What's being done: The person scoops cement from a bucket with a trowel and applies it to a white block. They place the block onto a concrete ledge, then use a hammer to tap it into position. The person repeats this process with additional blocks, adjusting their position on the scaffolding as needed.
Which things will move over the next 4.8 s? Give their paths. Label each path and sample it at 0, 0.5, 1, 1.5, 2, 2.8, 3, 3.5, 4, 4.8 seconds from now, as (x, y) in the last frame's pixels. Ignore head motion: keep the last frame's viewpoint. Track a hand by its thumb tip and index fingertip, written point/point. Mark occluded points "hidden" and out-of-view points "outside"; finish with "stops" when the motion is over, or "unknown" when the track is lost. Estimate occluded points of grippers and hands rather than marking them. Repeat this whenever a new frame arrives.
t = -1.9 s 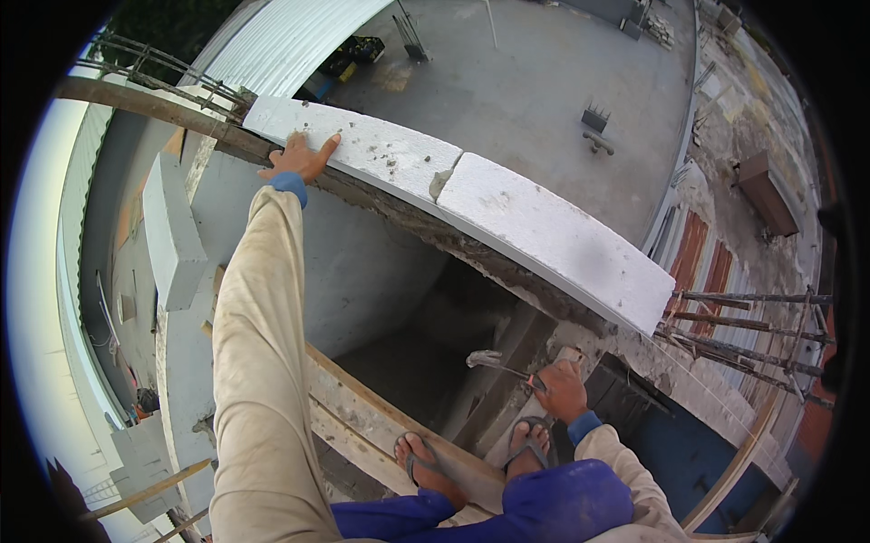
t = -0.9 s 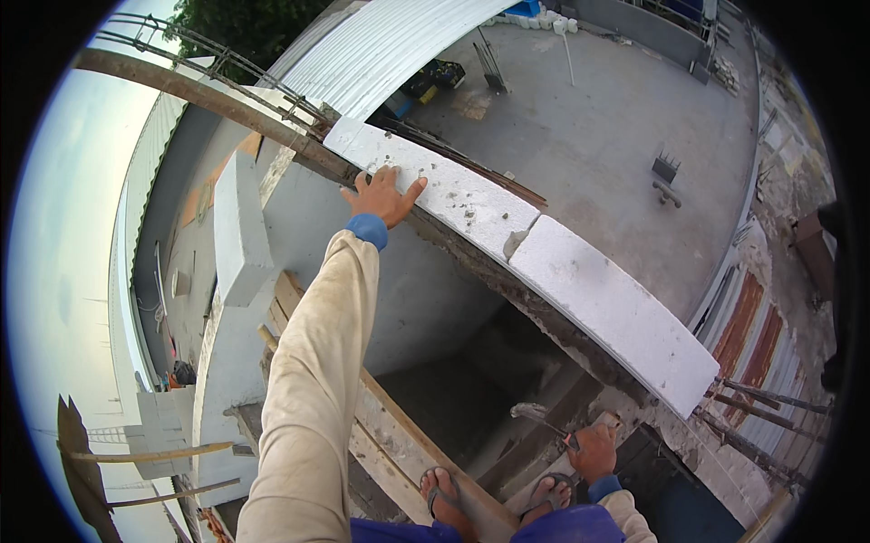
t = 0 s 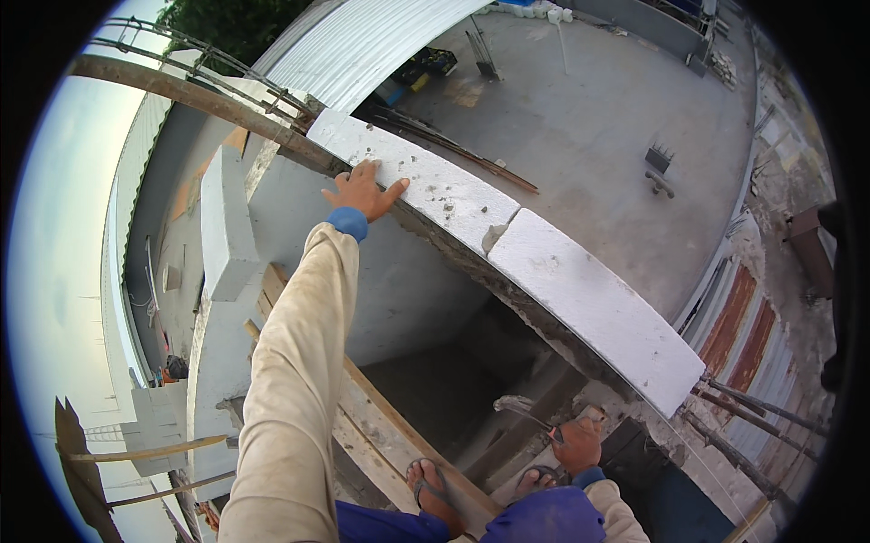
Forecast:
claw hammer with orange and black grip: (533, 419) (533, 420) (534, 423) (571, 439) (673, 430) (670, 430) (672, 429) (671, 431) (618, 362) (585, 445)
left hand: (406, 183)/(370, 162) (475, 223)/(469, 171) (489, 249)/(521, 201) (502, 254)/(546, 216) (506, 253)/(549, 217) (506, 255)/(549, 218) (509, 252)/(548, 215) (500, 233)/(530, 201) (501, 234)/(520, 193) (483, 254)/(513, 196)
right hand: (553, 436)/(562, 437) (551, 441)/(560, 435) (551, 440)/(559, 435) (567, 464)/(584, 449) (657, 474)/(684, 446) (654, 476)/(680, 449) (654, 475)/(679, 450) (657, 472)/(681, 449) (621, 416)/(642, 381) (586, 474)/(598, 464)

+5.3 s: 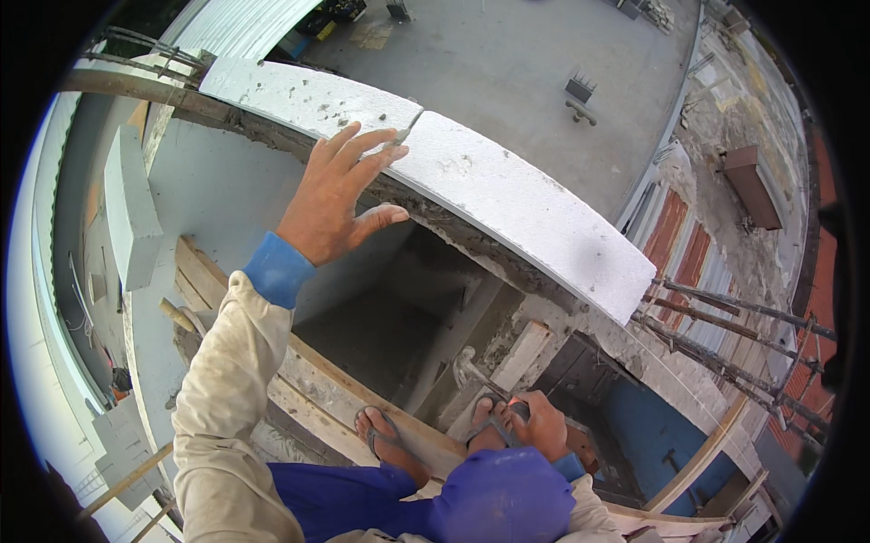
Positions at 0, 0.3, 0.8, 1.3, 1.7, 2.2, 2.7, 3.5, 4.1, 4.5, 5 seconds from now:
claw hammer with orange and black grip: (495, 388) (441, 377) (295, 382) (308, 403) stops
left hand: (393, 220)/(399, 157) (331, 414)/(328, 378) (351, 417)/(361, 410) (295, 392)/(295, 389) (222, 352)/(228, 338) outside/(816, 421) unknown
right hand: (513, 413)/(520, 397) (475, 391)/(470, 371) (331, 382)/(320, 368) (348, 382)/(342, 365) (446, 407)/(435, 371) (565, 482)/(527, 478) outside (582, 519)/(590, 521) (568, 505)/(574, 510) (579, 516)/(586, 513) (655, 509)/(669, 491)

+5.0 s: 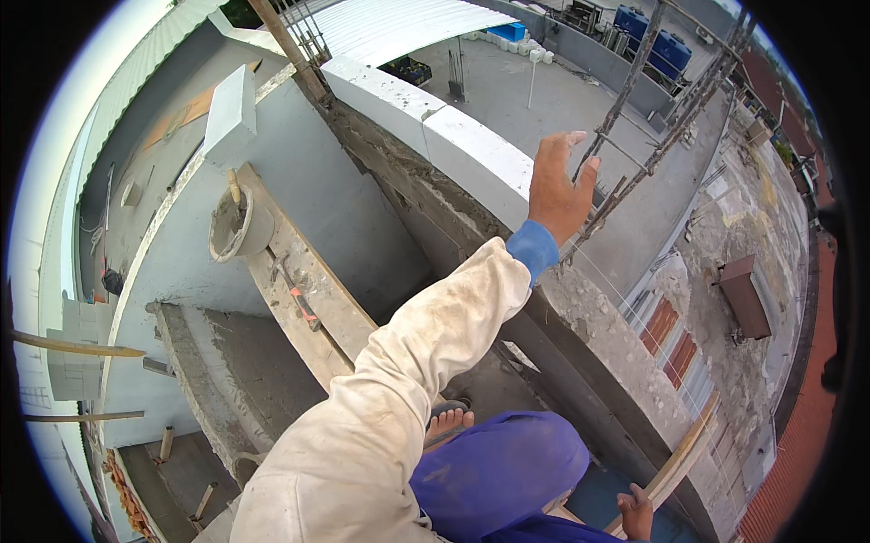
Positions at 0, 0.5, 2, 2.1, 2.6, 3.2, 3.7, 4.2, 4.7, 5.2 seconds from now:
bucket with dark cement: (268, 479) (268, 479) (242, 437) (240, 413) (329, 358) (337, 361) stops
left hand: (591, 167)/(577, 140) (382, 388)/(368, 383) (240, 468)/(240, 467) (228, 452)/(225, 446) (302, 392)/(300, 383) (312, 395)/(308, 391) (282, 373)/(286, 377) (253, 205)/(236, 204) (258, 195)/(235, 195) (242, 208)/(230, 203)
right hand: (616, 502)/(630, 488) (614, 386)/(616, 348) (598, 352)/(600, 340) (595, 356)/(598, 342) (594, 389)/(594, 361) (568, 420)/(559, 389) (589, 384)/(586, 355) (663, 398)/(659, 394) (677, 454)/(673, 446) (644, 392)/(657, 381)

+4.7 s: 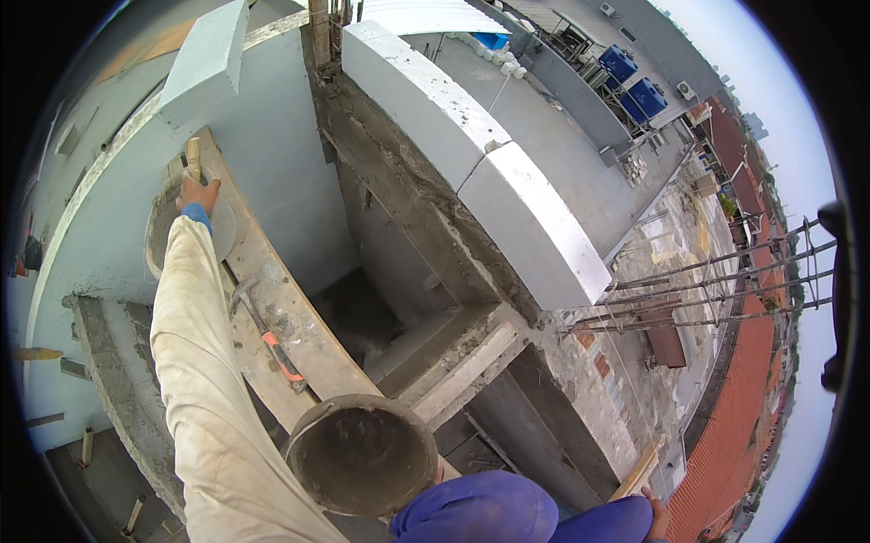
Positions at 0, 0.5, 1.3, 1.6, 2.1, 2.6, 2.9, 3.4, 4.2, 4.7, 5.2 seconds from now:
bucket with dark cement: (362, 455) (362, 455) (360, 456) (360, 457) (496, 427) (561, 495) (562, 501) (612, 482) (570, 444) (540, 430) (569, 434)
pale bucket with light grey mortar: (177, 228) (177, 228) (181, 230) (185, 224) (212, 328) (370, 491) (447, 512) stops
trowel with wooden handle: (193, 170) (180, 213) (422, 356) (416, 373) (582, 364) (606, 425) (618, 444) (673, 432) (614, 472) (578, 464) (605, 440)
left hand: (216, 178)/(185, 172) (204, 208)/(187, 196) (210, 242)/(203, 251) (187, 238)/(195, 248) (211, 335)/(215, 334) (333, 483)/(334, 478) (373, 484)/(377, 476) (509, 504)/(512, 489) (550, 438)/(557, 412) (522, 434)/(533, 407) (551, 446)/(561, 417)
right hand: (650, 497)/(643, 490) (642, 461)/(646, 449) (428, 419)/(433, 405) (425, 438)/(430, 421) (547, 427)/(548, 403) (590, 470)/(587, 452) (588, 493)/(584, 474) (628, 485)/(620, 468) (587, 498)/(586, 491) (572, 461)/(564, 471) (585, 459)/(584, 451)

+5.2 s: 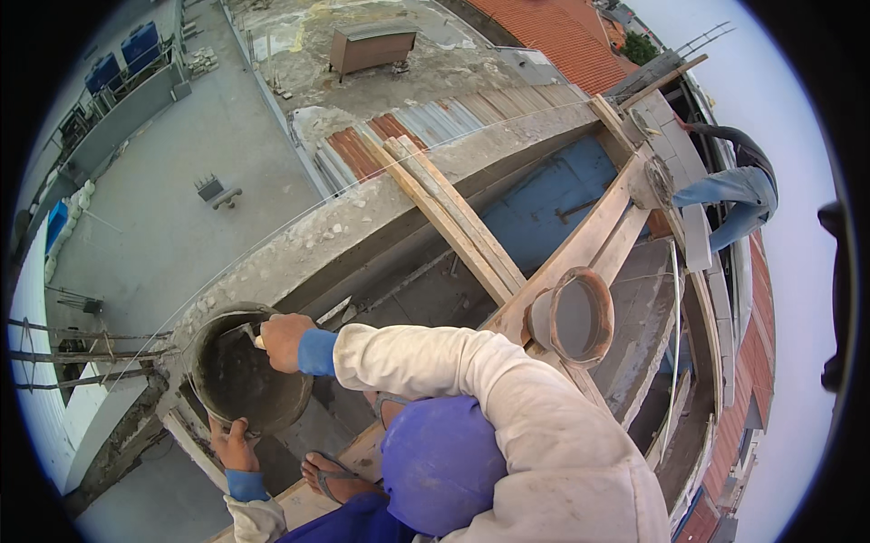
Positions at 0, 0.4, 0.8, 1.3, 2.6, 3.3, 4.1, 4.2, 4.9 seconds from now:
bucket with dark cement: (252, 369) (221, 374) (190, 402) (193, 428) (184, 422) (191, 422) (236, 469) (241, 487) (276, 504)
trowel with wooden handle: (249, 333) (221, 353) (174, 403) (174, 414) (202, 419) (205, 375) (259, 394) (245, 354) (210, 302)
left hand: (243, 422)/(222, 393) (225, 425)/(200, 402) (206, 458)/(180, 441) (210, 473)/(181, 460) (200, 473)/(175, 460) (221, 467)/(182, 449) (251, 509)/(234, 501) (258, 527)/(242, 519) outside/(273, 540)
right hand: (278, 356)/(276, 348) (264, 368)/(245, 351) (222, 411)/(209, 397) (230, 406)/(203, 400) (242, 409)/(213, 402) (228, 384)/(225, 375) (285, 373)/(286, 390) (265, 339)/(265, 350) (240, 312)/(230, 295)

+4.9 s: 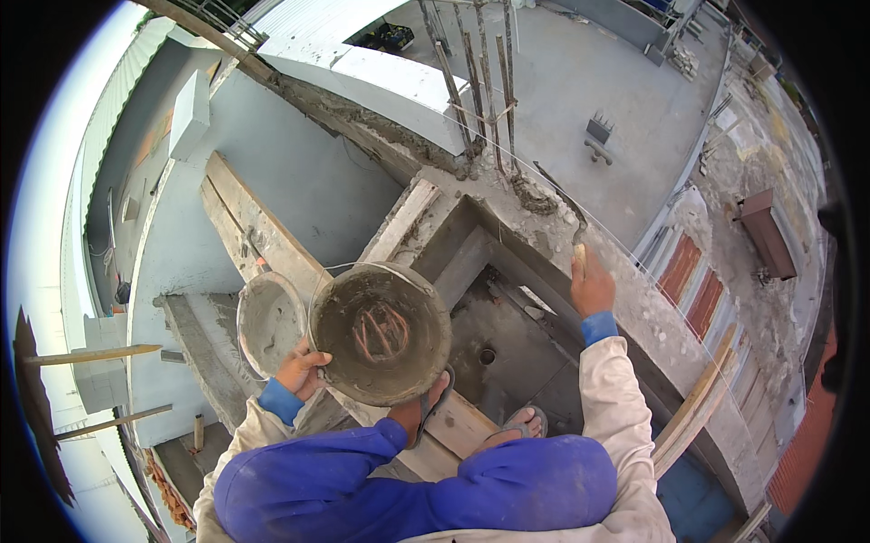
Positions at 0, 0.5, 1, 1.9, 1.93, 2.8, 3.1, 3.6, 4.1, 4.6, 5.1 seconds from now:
bucket with dark cement: (379, 334) (386, 327) (166, 343) hidden hidden hidden hidden hidden hidden hidden hidden
trowel with wooden handle: (574, 221) (604, 252) (626, 259) (620, 310) (615, 322) (618, 362) (608, 323) (603, 398) (604, 399) (526, 528) (609, 479)
left hand: (326, 358)/(330, 330) (330, 343)/(339, 313) (184, 404)/(173, 384) (392, 410)/(377, 404) (402, 401)/(386, 391) (368, 399)/(378, 389) (419, 384)/(421, 373) (417, 374)/(425, 366) (301, 390)/(338, 393) (325, 221)/(388, 253) (535, 240)/(544, 269)
right hand: (575, 260)/(585, 243) (590, 294)/(600, 287) (632, 278)/(637, 288) (623, 333)/(623, 348) (618, 342)/(614, 358) (595, 376)/(603, 377) (585, 342)/(596, 344) (582, 416)/(593, 417) (580, 431)/(591, 427) (505, 536)/(509, 542) (592, 495)/(581, 494)

